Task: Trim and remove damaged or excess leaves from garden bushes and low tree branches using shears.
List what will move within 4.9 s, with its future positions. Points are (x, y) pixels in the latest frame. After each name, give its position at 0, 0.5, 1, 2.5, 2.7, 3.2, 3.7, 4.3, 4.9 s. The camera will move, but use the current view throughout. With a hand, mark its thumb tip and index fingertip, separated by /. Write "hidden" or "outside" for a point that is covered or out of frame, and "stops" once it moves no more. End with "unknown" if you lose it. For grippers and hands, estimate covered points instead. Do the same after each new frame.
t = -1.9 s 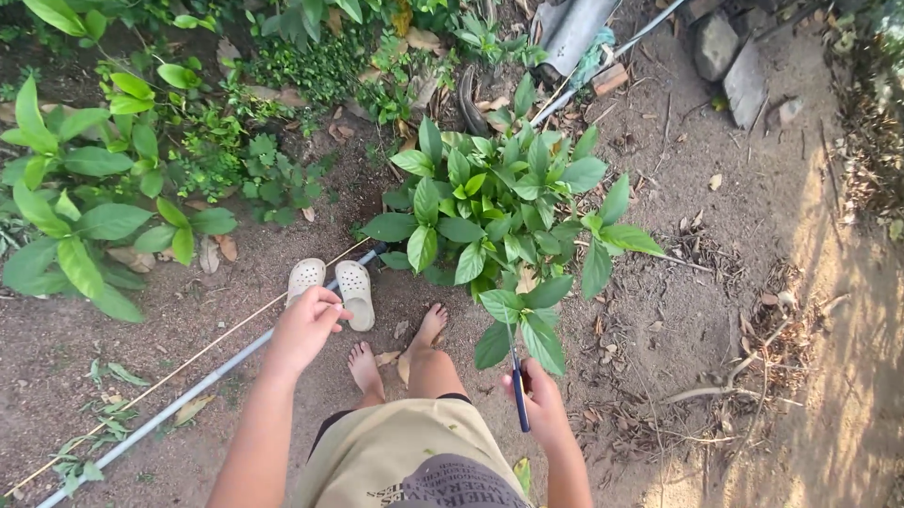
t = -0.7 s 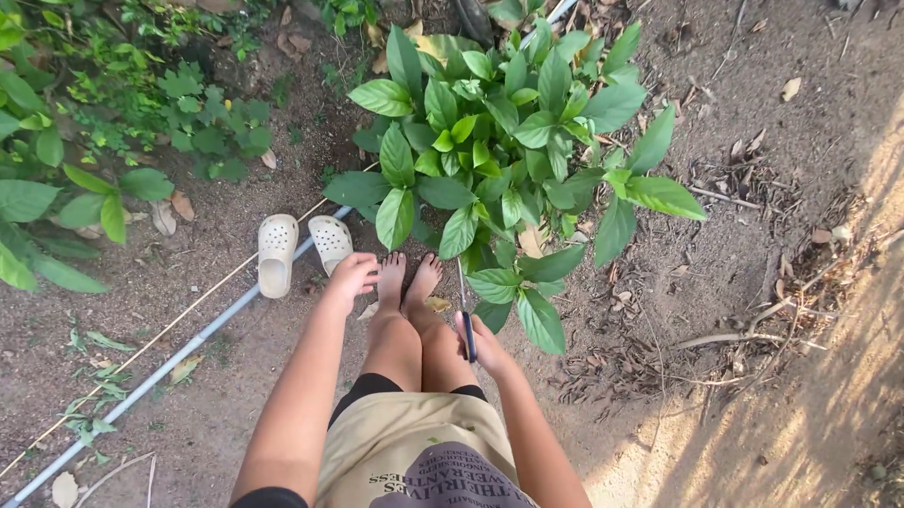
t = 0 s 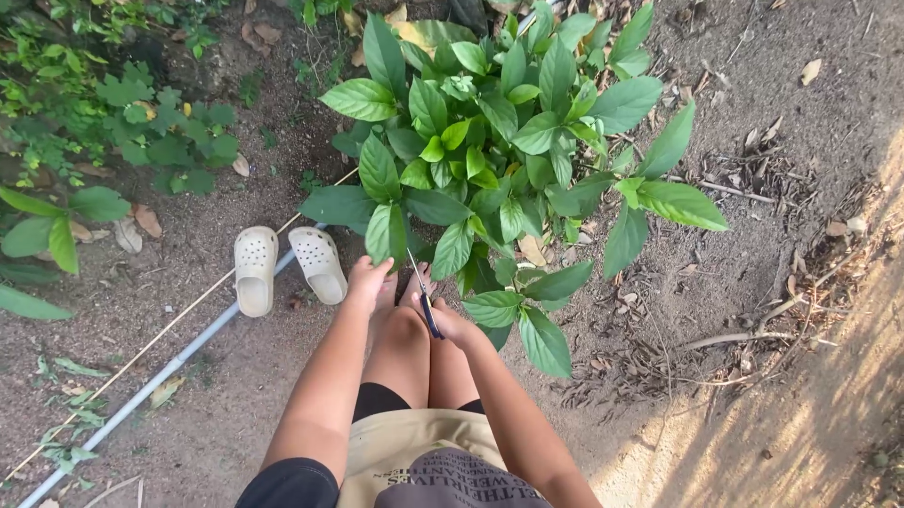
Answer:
blue-handled scissors: (424, 298) (431, 294) (414, 288) (420, 357) (445, 367) (410, 467) outside outside outside
small green leaf piece: (384, 250) (399, 256) (394, 249) (396, 325) (390, 338) (347, 411) outside outside outside
left hand: (391, 259)/(373, 257) (401, 263)/(400, 265) (399, 260)/(398, 266) (397, 340)/(392, 339) (379, 343)/(378, 338) (358, 426)/(357, 414) outside/(251, 498) outside outside
right hand: (413, 296)/(432, 305) (419, 288)/(423, 308) (404, 281)/(407, 308) (412, 367)/(418, 383) (435, 375)/(436, 382) (394, 489)/(407, 461) outside/(391, 502) outside outside

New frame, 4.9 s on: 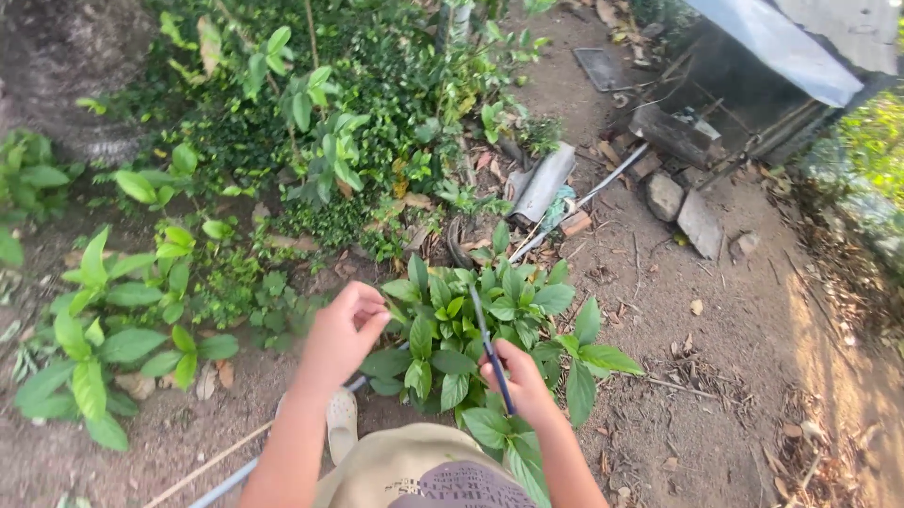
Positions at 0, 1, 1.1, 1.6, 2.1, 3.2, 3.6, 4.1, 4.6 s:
blue-handled scissors: (489, 347) (503, 451) (507, 445) (475, 486) outside (422, 358) (397, 315) (414, 304) (430, 322)
left hand: (387, 318)/(377, 306) outside/(299, 479) outside/(306, 488) outside outside (201, 408)/(148, 381) (195, 441)/(143, 433) (213, 405)/(174, 395) (234, 414)/(197, 404)
right hand: (477, 372)/(484, 372) (496, 468)/(495, 465) (503, 462)/(502, 461) (467, 502)/(470, 506) outside (415, 368)/(424, 378) (392, 322)/(400, 332) (404, 316)/(418, 322) (422, 329)/(438, 337)

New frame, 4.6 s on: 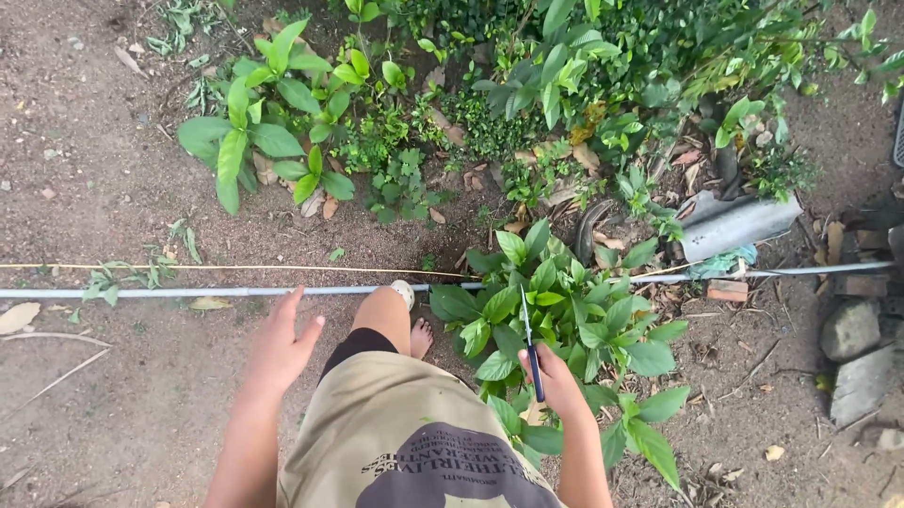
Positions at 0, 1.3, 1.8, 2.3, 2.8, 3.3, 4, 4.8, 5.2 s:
blue-handled scissors: (531, 347) (505, 314) (432, 303) (350, 334) (396, 318) (495, 249) (440, 240) (302, 163) (306, 80)
left hand: (320, 319)/(298, 286) (295, 316)/(272, 286) (213, 362)/(189, 337) (150, 322)/(138, 291) (231, 292)/(226, 264) (347, 206)/(341, 178) (213, 200)/(198, 170) (187, 157)/(158, 92) (56, 53)/outside
right hand: (520, 350)/(528, 365) (491, 320)/(505, 328) (419, 313)/(438, 320) (336, 346)/(347, 349) (382, 326)/(390, 332) (482, 254)/(492, 269) (423, 245)/(437, 258) (288, 175)/(315, 175) (290, 97)/(297, 91)

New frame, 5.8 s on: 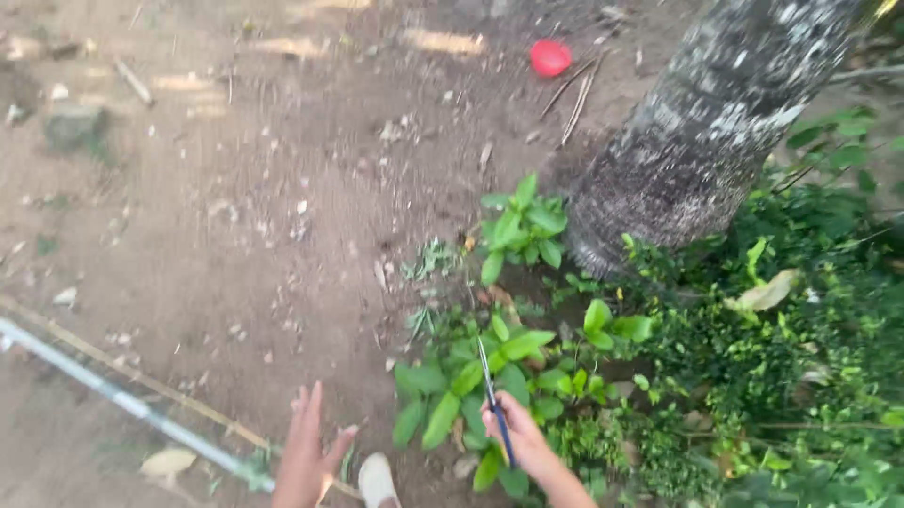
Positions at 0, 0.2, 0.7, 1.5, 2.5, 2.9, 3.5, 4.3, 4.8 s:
blue-handled scissors: (492, 398) (463, 346) (515, 178) (614, 36) (675, 25) (706, 37) (783, 36) (879, 64) (877, 79)
left hand: (351, 427)/(311, 379) (340, 329)/(316, 274) (461, 147)/(466, 114) (597, 5)/outside outside outside outside outside outside
right hand: (477, 413)/(479, 412) (454, 364)/(453, 364) (498, 183)/(505, 182) (602, 37)/(614, 43) (668, 19)/(673, 30) (697, 33)/(698, 39) (776, 31)/(774, 39) (879, 61)/(874, 66) (873, 73)/(869, 79)

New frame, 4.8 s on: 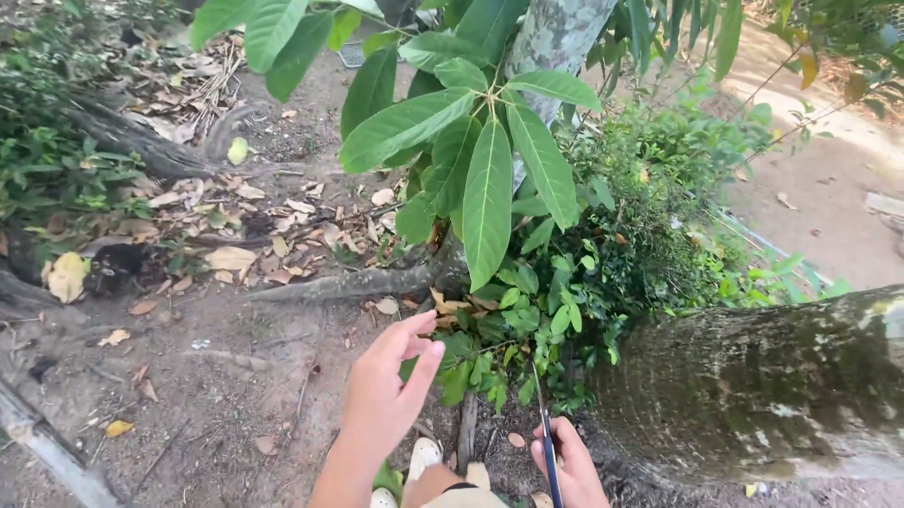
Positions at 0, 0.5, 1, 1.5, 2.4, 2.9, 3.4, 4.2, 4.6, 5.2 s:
blue-handled scissors: (545, 426) (517, 366) (522, 350) (504, 332) (480, 368) (465, 337) (454, 341) (468, 305) (456, 331) (447, 330)
long green tree leaf: (487, 202) (487, 220) (476, 217) (462, 209) (460, 259) (450, 262) (452, 265) (445, 254) stops
left hand: (436, 349)/(429, 317) (484, 261)/(469, 257) (465, 245)/(474, 242) (444, 235)/(457, 227) (446, 291)/(443, 295) (436, 298)/(427, 301) (433, 299)/(423, 305) (426, 288)/(423, 291) (423, 288)/(414, 293) (418, 292)/(412, 297)
right hand: (532, 448)/(538, 441) (503, 381)/(510, 373) (505, 364)/(507, 362) (489, 346)/(483, 328) (463, 377)/(468, 389) (447, 344)/(443, 347) (442, 338)/(429, 327) (450, 310)/(439, 309) (451, 331)/(442, 315) (435, 331)/(423, 314)

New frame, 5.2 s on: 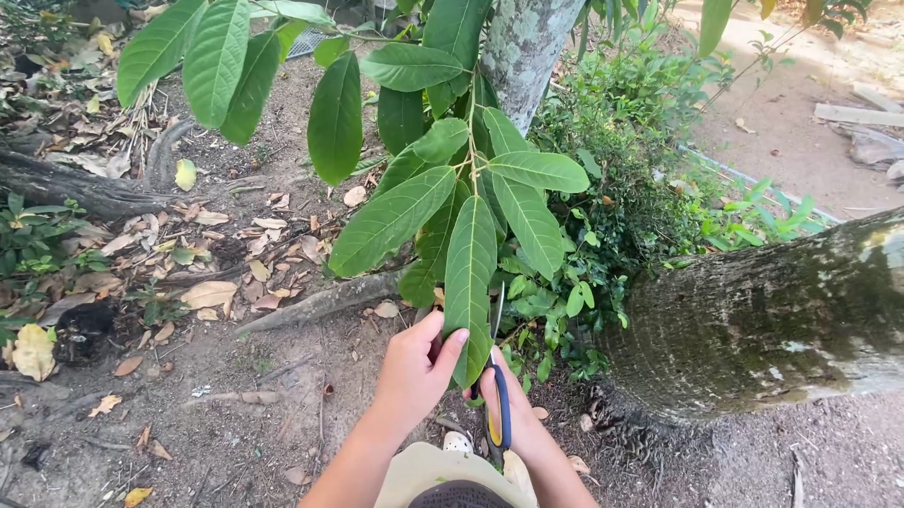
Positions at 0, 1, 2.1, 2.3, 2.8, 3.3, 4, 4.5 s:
blue-handled scissors: (494, 361) (533, 311) (480, 301) (511, 306) (484, 283) (488, 250) (458, 252) (446, 316)
long green tree leaf: (470, 286) (467, 287) (466, 235) (449, 229) (464, 230) (469, 236) (432, 226) (436, 254)
left hand: (463, 335)/(455, 340) (467, 335)/(456, 341) (449, 289)/(431, 293) (429, 283)/(410, 289) (444, 287)/(430, 287) (443, 285)/(428, 286) (419, 288)/(395, 290) (416, 303)/(400, 307)
right hand: (484, 368)/(462, 346) (518, 320)/(513, 329) (462, 310)/(463, 294) (488, 317)/(485, 326) (469, 289)/(461, 286) (477, 255)/(479, 229) (447, 258)/(445, 247) (433, 319)/(445, 282)

